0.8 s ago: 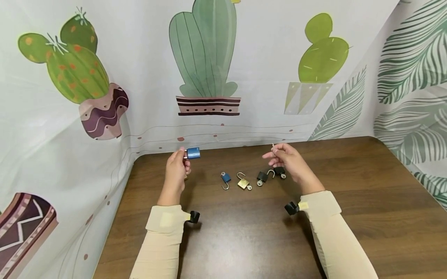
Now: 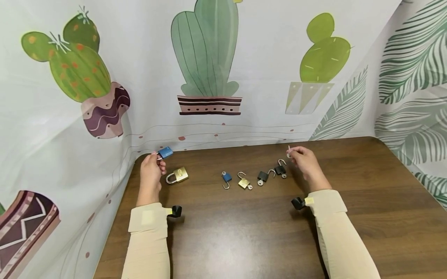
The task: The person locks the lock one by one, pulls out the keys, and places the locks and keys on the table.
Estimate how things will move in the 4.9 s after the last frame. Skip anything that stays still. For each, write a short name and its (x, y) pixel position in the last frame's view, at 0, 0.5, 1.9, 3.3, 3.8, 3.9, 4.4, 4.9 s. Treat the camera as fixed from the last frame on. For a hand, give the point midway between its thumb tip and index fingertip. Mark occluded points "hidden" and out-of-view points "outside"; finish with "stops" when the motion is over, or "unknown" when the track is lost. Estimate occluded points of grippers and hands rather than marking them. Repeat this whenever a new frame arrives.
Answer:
large blue padlock: (165, 153) (154, 161) (156, 170) stops
small silver key: (289, 150) (294, 156) (296, 160) hidden (298, 163) stops
left hand: (154, 156) (144, 162) (144, 175) stops
right hand: (283, 151) (290, 155) (292, 161) (274, 153) (255, 157) (252, 159) (241, 176) (239, 183)

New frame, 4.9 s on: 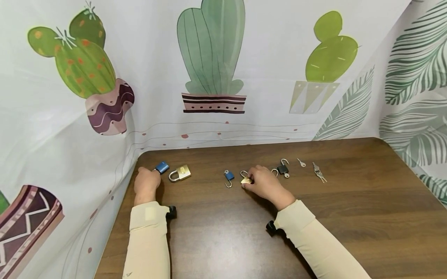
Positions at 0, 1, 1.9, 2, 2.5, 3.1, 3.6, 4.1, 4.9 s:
small brass padlock: (246, 180) (243, 176) (235, 170) (234, 170) (234, 173) (236, 171) (235, 172) (234, 174) (232, 169)
left hand: (144, 172) (157, 159) (199, 154) (206, 155) (224, 163) (222, 166) (224, 166) (224, 167) (221, 164)
right hand: (241, 182) (239, 179) (232, 174) (231, 174) (229, 173) (231, 170) (230, 173) (230, 177) (229, 171)

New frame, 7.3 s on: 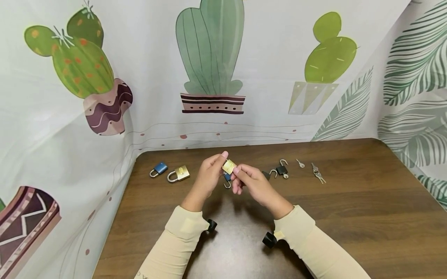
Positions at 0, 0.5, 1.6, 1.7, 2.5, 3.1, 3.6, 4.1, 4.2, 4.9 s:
small brass padlock: (228, 167) (229, 166) (227, 164) (226, 163) (207, 153) (182, 147) (167, 147) (152, 151) (151, 153) (147, 162)
small silver key: hidden (236, 172) (236, 170) (237, 169) (244, 158) (266, 147) (276, 145) (288, 145) (290, 147) (295, 164)
left hand: (222, 160) (223, 161) (220, 159) (219, 158) (198, 151) (171, 148) (156, 149) (143, 154) (142, 155) (140, 163)
right hand: (229, 175) (231, 177) (234, 177) (233, 176) (236, 162) (258, 149) (269, 147) (282, 148) (285, 149) (290, 165)

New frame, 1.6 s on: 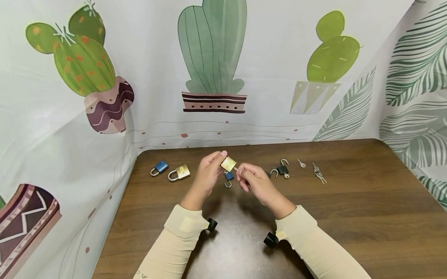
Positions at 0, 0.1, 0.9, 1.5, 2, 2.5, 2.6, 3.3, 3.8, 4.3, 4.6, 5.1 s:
small brass padlock: (228, 164) (228, 163) (208, 152) (183, 146) (168, 146) (153, 150) (152, 152) (148, 161) (145, 164) (148, 165) stops
small silver key: (237, 170) (238, 169) (246, 158) (267, 146) (278, 144) (290, 145) (292, 147) (296, 163) (297, 169) (297, 175) stops
left hand: (221, 158) (220, 157) (199, 150) (172, 147) (157, 148) (144, 153) (143, 154) (141, 161) (142, 166) (143, 169) (142, 169) (140, 174)
right hand: (235, 177) (234, 175) (238, 162) (259, 148) (271, 146) (283, 148) (286, 149) (291, 165) (293, 171) (294, 176) stops

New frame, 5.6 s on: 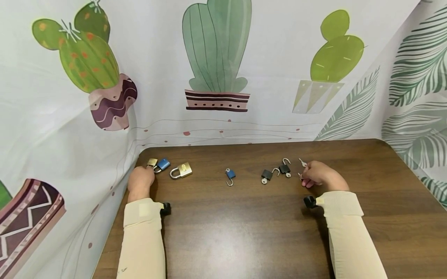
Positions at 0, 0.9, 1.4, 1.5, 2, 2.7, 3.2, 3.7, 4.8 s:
left hand: (143, 170) (150, 164) (159, 161) (160, 161) (184, 159) (216, 168) (229, 175) (230, 179) (223, 185)
right hand: (295, 177) (297, 162) (295, 159) (293, 159) (288, 156) (282, 156) (271, 157) (265, 158) (248, 165)

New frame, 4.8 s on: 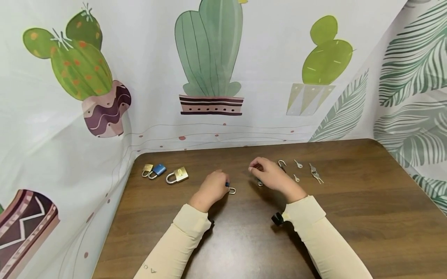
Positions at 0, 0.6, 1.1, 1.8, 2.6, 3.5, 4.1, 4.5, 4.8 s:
small blue padlock with key: (228, 186) (231, 182) (235, 179) (241, 175) (241, 171) stops
left hand: (220, 188) (229, 185) (234, 183) (239, 182) (240, 176) stops
right hand: (244, 168) (233, 180) (237, 179) (241, 169) stops

